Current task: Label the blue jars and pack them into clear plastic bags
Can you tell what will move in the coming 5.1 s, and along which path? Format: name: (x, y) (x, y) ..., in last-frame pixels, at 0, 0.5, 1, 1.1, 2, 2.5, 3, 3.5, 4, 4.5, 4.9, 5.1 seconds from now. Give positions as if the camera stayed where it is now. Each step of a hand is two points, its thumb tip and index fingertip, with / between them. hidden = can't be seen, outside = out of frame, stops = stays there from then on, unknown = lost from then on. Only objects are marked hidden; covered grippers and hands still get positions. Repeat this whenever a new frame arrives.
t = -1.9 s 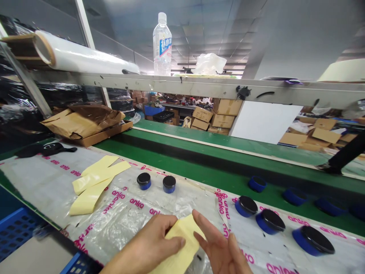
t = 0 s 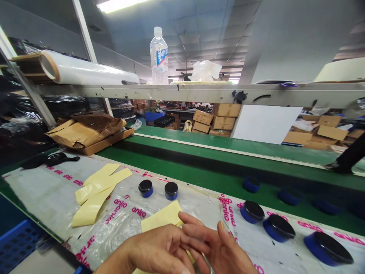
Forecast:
left hand: outside/(213, 257) outside/(212, 259) outside/(211, 267) outside/(211, 271) outside/(201, 264) outside/(194, 254) (183, 244)/(185, 235) (188, 238)/(185, 248) (172, 209)/(169, 203) (170, 197)/(169, 174) (175, 190)/(166, 171) (176, 189)/(167, 171)
right hand: (218, 220)/(185, 231) (214, 228)/(186, 227) (210, 243)/(185, 227) (211, 246)/(185, 226) (192, 246)/(196, 255) (193, 240)/(195, 250) (192, 238)/(196, 247) (190, 235)/(193, 246) (192, 218)/(193, 228) (186, 185)/(185, 187) (180, 183)/(178, 189) (178, 185)/(175, 189)

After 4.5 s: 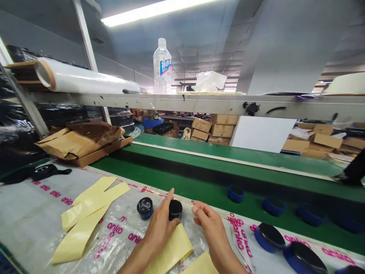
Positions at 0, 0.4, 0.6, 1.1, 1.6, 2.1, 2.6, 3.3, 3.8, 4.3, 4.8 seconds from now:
left hand: (174, 220)/(172, 190) (180, 211)/(169, 187) (181, 210)/(171, 188) (182, 214)/(172, 188) (180, 216)/(174, 190) (182, 215)/(176, 191) (176, 216)/(173, 190) (175, 207)/(173, 191) (176, 205)/(173, 191) (169, 201)/(169, 190) (162, 205)/(169, 210)
right hand: (194, 206)/(191, 207) (186, 204)/(184, 209) (183, 205)/(181, 210) (182, 206)/(180, 212) (182, 207)/(180, 213) (182, 208)/(180, 213) (182, 208)/(180, 214) (181, 208)/(178, 214) (184, 202)/(184, 202) (190, 197)/(187, 200) (167, 199)/(167, 201)

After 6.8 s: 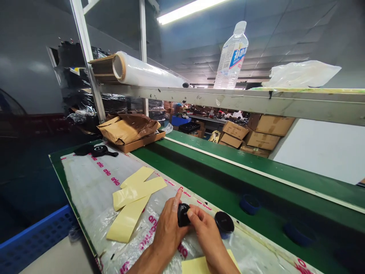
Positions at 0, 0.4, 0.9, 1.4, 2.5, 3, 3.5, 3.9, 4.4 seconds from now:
left hand: (187, 220)/(181, 191) (185, 220)/(180, 190) (184, 221)/(181, 191) (185, 221)/(181, 190) (184, 222)/(180, 191) (183, 224)/(181, 192) (183, 223)/(182, 193) (180, 223)/(181, 193) (183, 220)/(181, 192)

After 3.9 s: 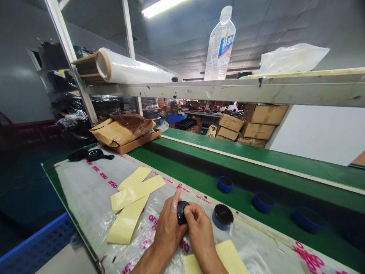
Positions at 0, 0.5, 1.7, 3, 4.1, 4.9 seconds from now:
blue jar with black lid: (182, 213) (181, 211) (181, 199) stops
blue jar with black lid: (225, 184) (225, 184) (235, 187) outside outside outside
blue jar with black lid: hidden (364, 234) hidden outside hidden hidden
left hand: (181, 220)/(179, 190) (182, 216)/(179, 190) (187, 205)/(176, 184) (311, 273)/(313, 229) outside/(350, 246) outside/(358, 245)
right hand: (187, 208)/(183, 212) (186, 208)/(185, 208) (234, 179)/(225, 178) outside unknown

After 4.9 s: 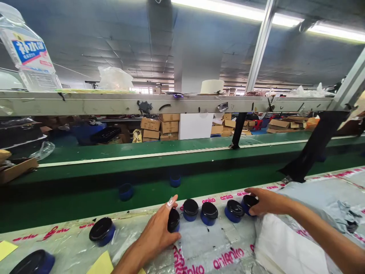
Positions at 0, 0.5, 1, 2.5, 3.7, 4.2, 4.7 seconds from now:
blue jar with black lid: (126, 192) (126, 192) (126, 192) (112, 190) (180, 257) (178, 258) (174, 258)
blue jar with black lid: (175, 180) (171, 178) (208, 226) (230, 265) (229, 255) stops
left hand: (174, 234)/(176, 197) (168, 243)/(173, 201) (176, 223)/(169, 199) (113, 192)/(115, 181) (170, 270)/(187, 228) (179, 273)/(179, 242) outside
right hand: (255, 207)/(245, 191) (166, 182)/(167, 174) (210, 234)/(207, 218) outside/(223, 255) (227, 263)/(222, 238) (238, 272)/(226, 251) (206, 267)/(201, 258)

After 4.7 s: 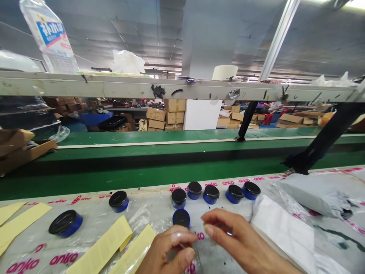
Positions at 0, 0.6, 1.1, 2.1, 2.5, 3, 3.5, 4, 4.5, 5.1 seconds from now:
blue jar with black lid: (181, 219) (181, 219) (181, 219) (191, 234) (192, 237) (189, 239) (198, 243) (190, 240) stops
left hand: (191, 251)/(197, 241) (192, 258)/(205, 260) (177, 241)/(174, 221) (192, 248)/(188, 208) (197, 252)/(190, 211) (185, 215)/(181, 215) (193, 265)/(187, 223) (187, 253)/(181, 216) stops
right hand: (208, 226)/(203, 222) (191, 244)/(192, 247) (197, 218)/(199, 228) (199, 221)/(200, 233) (198, 223)/(198, 231) (206, 221)/(203, 227) (202, 212)/(200, 213) (201, 229)/(199, 238) (198, 233)/(197, 244) (197, 233)/(195, 246)

